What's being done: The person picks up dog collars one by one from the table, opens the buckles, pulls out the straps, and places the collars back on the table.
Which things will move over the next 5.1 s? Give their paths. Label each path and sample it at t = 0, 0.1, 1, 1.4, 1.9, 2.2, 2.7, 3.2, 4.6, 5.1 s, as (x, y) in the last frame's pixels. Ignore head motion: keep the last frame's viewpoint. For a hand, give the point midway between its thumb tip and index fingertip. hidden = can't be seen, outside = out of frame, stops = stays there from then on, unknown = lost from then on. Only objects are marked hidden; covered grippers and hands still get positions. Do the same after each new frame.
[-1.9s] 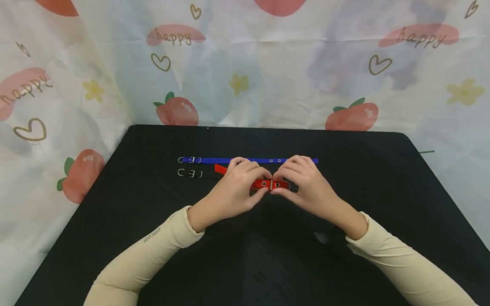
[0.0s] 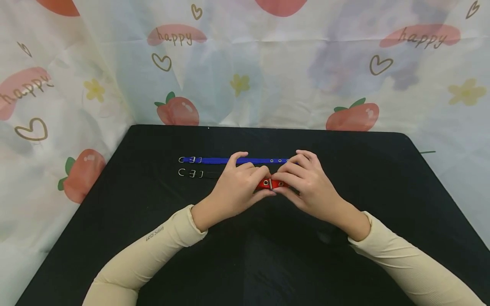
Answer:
red dog collar: (272, 184) (272, 185) (270, 190) (275, 190) (276, 195) (273, 188) stops
right hand: (282, 183) (282, 183) (288, 190) (288, 194) (290, 199) (290, 192) (287, 192) (291, 188) (282, 190) (283, 190)

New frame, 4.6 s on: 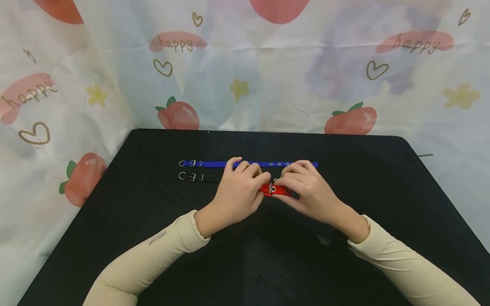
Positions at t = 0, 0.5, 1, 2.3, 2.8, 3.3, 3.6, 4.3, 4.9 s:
red dog collar: (274, 190) (273, 190) (271, 192) (270, 183) (271, 180) (269, 179) (272, 176) (273, 180) (274, 180)
left hand: (273, 184) (279, 191) (280, 192) (275, 185) (271, 177) (272, 174) (272, 171) (282, 181) (280, 182)
right hand: (282, 192) (283, 192) (284, 192) (290, 183) (289, 176) (283, 181) (285, 177) (282, 181) (289, 177)

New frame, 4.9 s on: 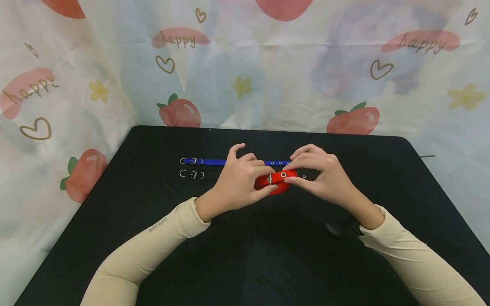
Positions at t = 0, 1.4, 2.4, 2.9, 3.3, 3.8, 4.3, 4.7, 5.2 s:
left hand: (283, 181) (280, 182) (289, 185) (280, 187) (281, 189) (281, 188) (285, 191) (282, 185) (283, 190)
right hand: (292, 176) (289, 185) (285, 185) (288, 189) (284, 189) (289, 192) (290, 192) (301, 188) (297, 185)

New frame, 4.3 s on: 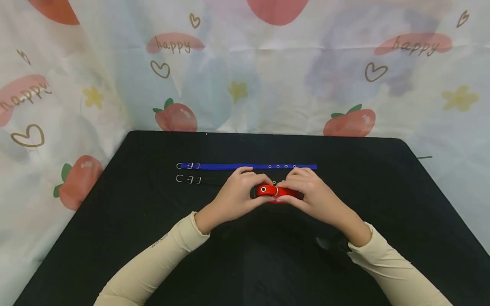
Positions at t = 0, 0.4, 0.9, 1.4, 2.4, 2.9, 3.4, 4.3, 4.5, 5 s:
left hand: (282, 194) (278, 189) (279, 194) (272, 190) (279, 195) (277, 191) (280, 197) (279, 190) (278, 190) (273, 190)
right hand: (286, 196) (297, 192) (293, 188) (290, 189) (284, 196) (286, 194) (283, 197) stops

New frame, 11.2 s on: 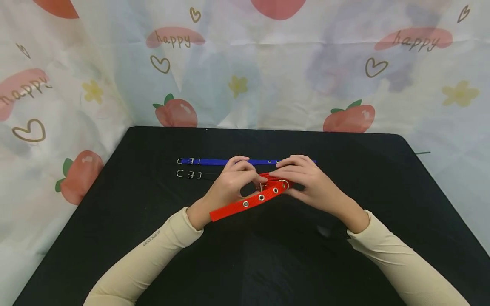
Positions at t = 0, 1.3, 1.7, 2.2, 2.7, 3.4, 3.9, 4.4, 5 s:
red dog collar: (269, 191) (279, 180) (279, 181) (275, 184) (282, 200) (280, 183) (270, 177) (258, 193) (257, 199)
left hand: (272, 188) (259, 183) (263, 188) (244, 188) (282, 186) (280, 183) (256, 183) (221, 194) (216, 197)
right hand: (282, 184) (308, 181) (296, 182) (315, 183) (300, 198) (304, 197) (321, 184) (325, 195) (324, 198)

